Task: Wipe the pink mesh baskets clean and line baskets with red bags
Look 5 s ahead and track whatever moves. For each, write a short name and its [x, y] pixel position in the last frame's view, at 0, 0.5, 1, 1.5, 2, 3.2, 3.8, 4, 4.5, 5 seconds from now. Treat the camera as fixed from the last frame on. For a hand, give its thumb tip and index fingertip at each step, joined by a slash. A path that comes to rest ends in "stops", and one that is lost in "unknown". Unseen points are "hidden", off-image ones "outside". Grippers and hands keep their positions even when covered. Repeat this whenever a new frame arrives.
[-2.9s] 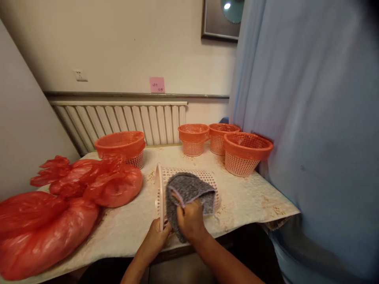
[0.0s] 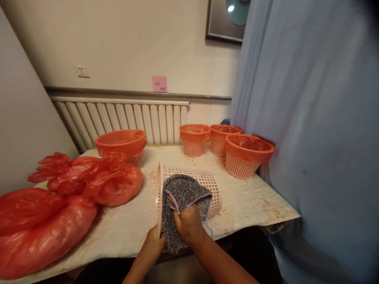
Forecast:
pink mesh basket: [189, 196] [189, 195] [184, 195] [190, 194] [185, 195] [182, 199] [172, 187] [170, 184] stops
gray cleaning cloth: [184, 202] [184, 202] [215, 192] [179, 202] [213, 195] [209, 197] [202, 180] [200, 178] [186, 177] [174, 177]
left hand: [170, 234]/[175, 227] [170, 236]/[176, 234] [171, 229]/[174, 223] [169, 226]/[174, 229] [173, 225]/[176, 220] [171, 239]/[175, 231] [166, 219]/[172, 208] [165, 212]/[172, 207] [164, 206]/[166, 210] [162, 204]/[164, 208]
right hand: [176, 210]/[168, 199] [177, 211]/[168, 200] [216, 190]/[213, 181] [168, 214]/[164, 217] [214, 196]/[209, 190] [209, 197]/[204, 190] [201, 178]/[198, 171] [199, 175]/[196, 167] [185, 175]/[180, 166] [173, 177]/[167, 167]

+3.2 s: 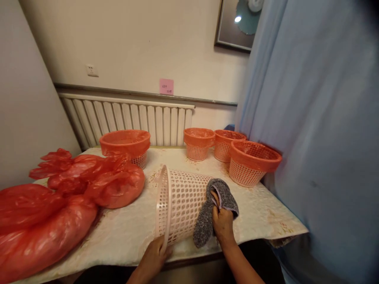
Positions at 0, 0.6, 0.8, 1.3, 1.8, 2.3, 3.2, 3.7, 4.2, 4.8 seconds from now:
pink mesh basket: [187, 205] [176, 191] [174, 188] [171, 186] [172, 186] [175, 186] [177, 185] [174, 185] stops
gray cleaning cloth: [216, 205] [208, 186] [206, 183] [191, 182] [179, 181] [207, 186] [202, 190] [192, 189] [191, 191] [187, 190]
left hand: [174, 248]/[178, 240] [170, 225]/[176, 214] [168, 218]/[175, 213] [167, 211]/[168, 215] [165, 209]/[166, 214] [165, 211]/[166, 216] [168, 213]/[169, 211] [166, 211]/[167, 214] [164, 209]/[165, 212] [164, 211]/[164, 216]
right hand: [216, 204]/[210, 197] [207, 184]/[204, 176] [205, 181]/[202, 172] [191, 180]/[186, 170] [178, 181]/[172, 170] [209, 182]/[208, 173] [204, 188]/[202, 179] [193, 189]/[190, 178] [191, 190]/[187, 181] [187, 192]/[184, 182]

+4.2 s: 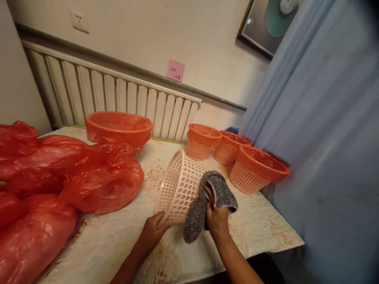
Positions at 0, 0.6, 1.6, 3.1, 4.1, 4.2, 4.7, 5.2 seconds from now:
gray cleaning cloth: [210, 200] [209, 199] [211, 200] [197, 198] [195, 200] [204, 200] [214, 202] [196, 200]
left hand: [173, 221]/[173, 222] [174, 223]/[171, 228] [173, 225]/[172, 229] [168, 221]/[165, 225] [169, 229]/[171, 220] [167, 226]/[169, 221] [167, 235]/[171, 228] [167, 226]/[167, 226]
right hand: [210, 200]/[205, 187] [208, 203]/[204, 189] [212, 201]/[208, 188] [197, 202]/[192, 189] [194, 206]/[188, 193] [203, 203]/[199, 191] [217, 202]/[215, 189] [195, 204]/[190, 193]

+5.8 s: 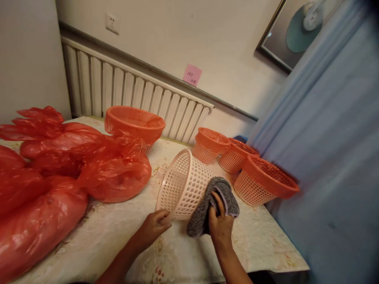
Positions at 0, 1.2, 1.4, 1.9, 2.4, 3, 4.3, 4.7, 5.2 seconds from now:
pink mesh basket: [186, 186] [185, 189] [186, 184] [187, 183] [185, 202] [215, 225] [217, 226] [215, 221] [219, 215]
gray cleaning cloth: [213, 204] [199, 204] [205, 203] [206, 211] [218, 230] [249, 248] [235, 227] [226, 217] [224, 231]
left hand: [171, 223]/[170, 224] [175, 226]/[175, 228] [168, 224]/[174, 213] [167, 225]/[175, 218] [177, 253]/[190, 240] outside outside/[203, 271] [194, 276]/[189, 254] [197, 253]/[193, 237]
right hand: [214, 206]/[212, 193] [194, 213]/[189, 199] [207, 207]/[206, 195] [212, 210]/[212, 199] [224, 233]/[218, 217] [239, 267]/[235, 244] [221, 231]/[215, 207] [214, 217]/[209, 196] [211, 244]/[205, 223]

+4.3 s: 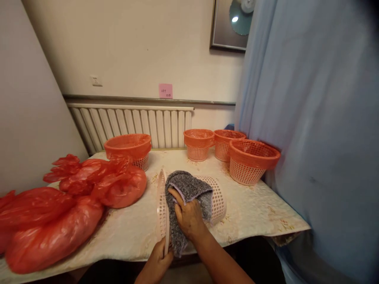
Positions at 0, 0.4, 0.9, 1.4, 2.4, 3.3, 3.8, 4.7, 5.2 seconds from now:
pink mesh basket: [189, 205] [188, 202] [188, 196] [187, 190] [184, 197] [191, 197] [188, 194] [182, 202] [188, 197]
gray cleaning cloth: [187, 199] [185, 195] [185, 205] [195, 201] [212, 194] [189, 211] [189, 197] [199, 196] [181, 230]
left hand: [175, 250]/[180, 237] [166, 238]/[172, 230] [164, 222]/[172, 217] [165, 207]/[174, 209] [171, 225]/[178, 222] [169, 206]/[179, 207] [168, 207]/[174, 212] [167, 194]/[171, 202] [164, 184]/[169, 193]
right hand: [176, 204]/[169, 189] [176, 197]/[169, 184] [175, 215]/[168, 202] unknown

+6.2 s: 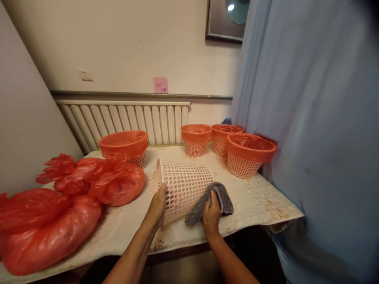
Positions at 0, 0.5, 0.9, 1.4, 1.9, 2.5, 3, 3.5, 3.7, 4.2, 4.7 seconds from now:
pink mesh basket: [185, 189] [186, 184] [182, 190] [186, 194] [183, 194] [185, 192] [184, 198] [186, 204] [190, 200] [188, 198] [184, 199]
gray cleaning cloth: [212, 201] [179, 207] [201, 197] [186, 196] [186, 201] [185, 208] [185, 189] [188, 197] [190, 197] [195, 193] [214, 199]
left hand: [166, 184]/[176, 188] [164, 172]/[171, 175] [166, 184]/[177, 188] [167, 210]/[175, 213] [168, 216]/[178, 218] [168, 220]/[177, 212] [172, 240]/[179, 226] [162, 184]/[177, 178] [173, 183]/[176, 175] [173, 190]/[174, 180] [174, 203]/[176, 189]
right hand: [209, 201]/[210, 190] [173, 216]/[168, 203] [201, 197]/[199, 185] [174, 197]/[169, 187] unknown

